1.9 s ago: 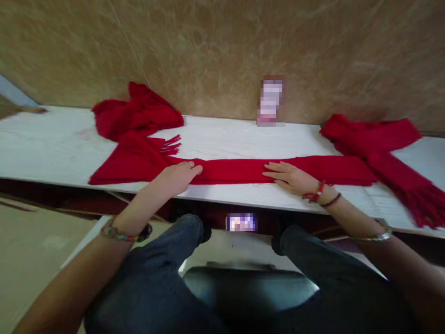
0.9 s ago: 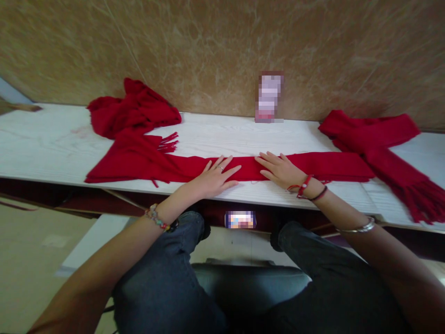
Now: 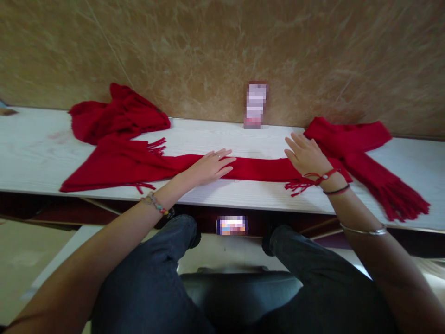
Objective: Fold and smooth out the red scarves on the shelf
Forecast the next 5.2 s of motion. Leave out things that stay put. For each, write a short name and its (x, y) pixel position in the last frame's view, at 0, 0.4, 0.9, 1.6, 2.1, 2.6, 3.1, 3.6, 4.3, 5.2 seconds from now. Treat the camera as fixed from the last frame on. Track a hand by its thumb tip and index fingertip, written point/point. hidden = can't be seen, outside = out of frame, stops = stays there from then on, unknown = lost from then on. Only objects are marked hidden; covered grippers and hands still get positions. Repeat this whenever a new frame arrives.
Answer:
left hand: (231, 169)/(235, 161) (236, 177)/(243, 168) (233, 177)/(239, 172) (232, 179)/(244, 172) (235, 184)/(244, 177) (233, 185)/(244, 177) (226, 174)/(232, 167) (211, 171)/(215, 164) (184, 174)/(189, 169) (161, 177)/(173, 174)
right hand: (284, 154)/(282, 140) (285, 165)/(281, 156) (280, 179)/(268, 175) (282, 181)/(271, 178) (270, 171)/(265, 160) (285, 167)/(279, 156) (260, 173)/(256, 163) (231, 176)/(228, 165) (218, 177)/(211, 172) (226, 179)/(212, 175)

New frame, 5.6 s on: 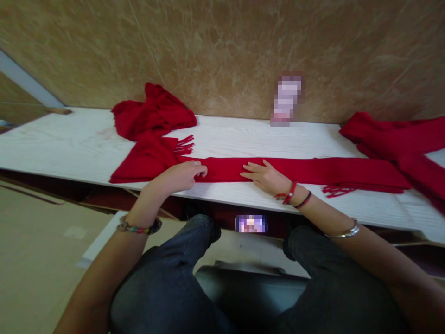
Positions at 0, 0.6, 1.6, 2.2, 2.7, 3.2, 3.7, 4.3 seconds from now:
left hand: (189, 178)/(201, 181) (228, 183)/(231, 171) (236, 178)/(237, 164) (261, 173)/(262, 160) (261, 172)/(261, 160) (260, 173)/(260, 160) (265, 180)/(261, 159) unknown
right hand: (254, 178)/(239, 176) (252, 181)/(238, 176) (278, 172)/(274, 159) (289, 172)/(284, 160) (352, 164)/(349, 158) (267, 174)/(267, 158) (273, 174)/(269, 161) (271, 175)/(264, 165)

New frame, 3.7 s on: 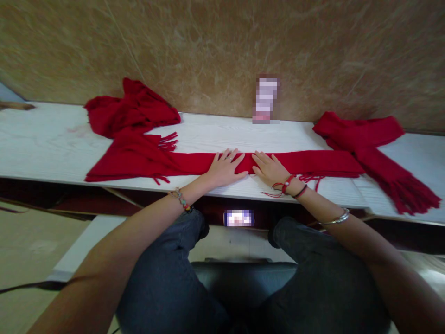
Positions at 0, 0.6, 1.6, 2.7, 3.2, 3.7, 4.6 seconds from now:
right hand: (254, 168)/(251, 156) (252, 169)/(247, 160) (260, 168)/(255, 161) (293, 172)/(285, 165) (285, 173)/(281, 174) (271, 174)/(264, 174) (271, 168)/(267, 168)

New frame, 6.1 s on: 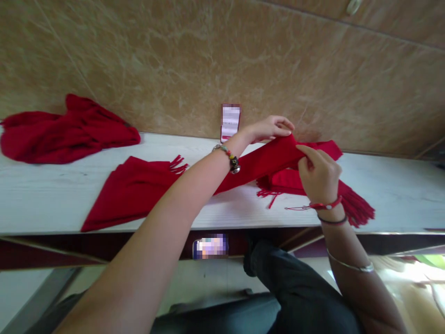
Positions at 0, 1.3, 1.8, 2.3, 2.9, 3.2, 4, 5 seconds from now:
long red fringed scarf: (235, 173) (218, 143) (222, 173) (221, 180) (222, 178) (221, 178) (181, 180) (182, 179)
left hand: (288, 135)/(293, 132) (264, 134)/(278, 132) (266, 175)/(285, 173) (268, 184)/(287, 184) (296, 179)/(300, 172) (288, 190)/(292, 177) (233, 183)/(236, 172) (230, 187)/(238, 173)
right hand: (305, 157)/(294, 146) (315, 172)/(306, 162) (328, 180)/(320, 170) (324, 187)/(315, 177) (330, 183)/(319, 175) (300, 177)/(295, 172) (243, 164)/(242, 157) unknown

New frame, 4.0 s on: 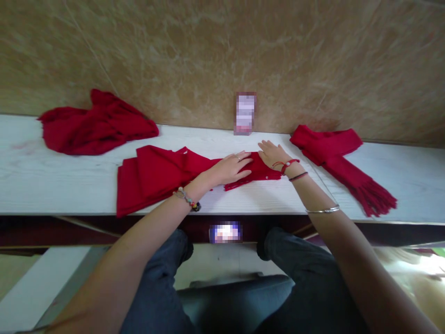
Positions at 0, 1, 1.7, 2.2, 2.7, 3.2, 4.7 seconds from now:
left hand: (250, 172)/(252, 161) (247, 175)/(254, 162) (248, 175)/(254, 162) (248, 176)/(254, 162) (249, 175)/(254, 162) (248, 177)/(258, 172) (251, 183)/(258, 168)

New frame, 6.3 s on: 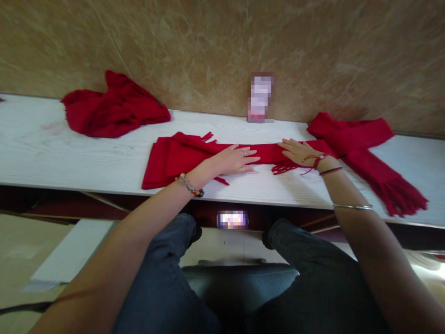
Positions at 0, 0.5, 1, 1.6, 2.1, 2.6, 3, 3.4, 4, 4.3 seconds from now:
left hand: (253, 168)/(259, 158) (195, 136)/(191, 121) (181, 142)/(176, 127) (143, 148)/(149, 139) (168, 140)/(164, 129) (181, 150)/(181, 133) (187, 150)/(194, 148) (185, 165)/(193, 164) (185, 146)/(192, 146) (182, 159)/(193, 162)
right hand: (283, 152)/(277, 144) (256, 149)/(253, 138) (239, 162)/(235, 151) (240, 161)/(237, 151) (243, 160)/(239, 150) (243, 159)/(238, 151) (245, 158)/(235, 153) (248, 163)/(236, 160) (248, 157)/(239, 151) (249, 162)/(238, 157)

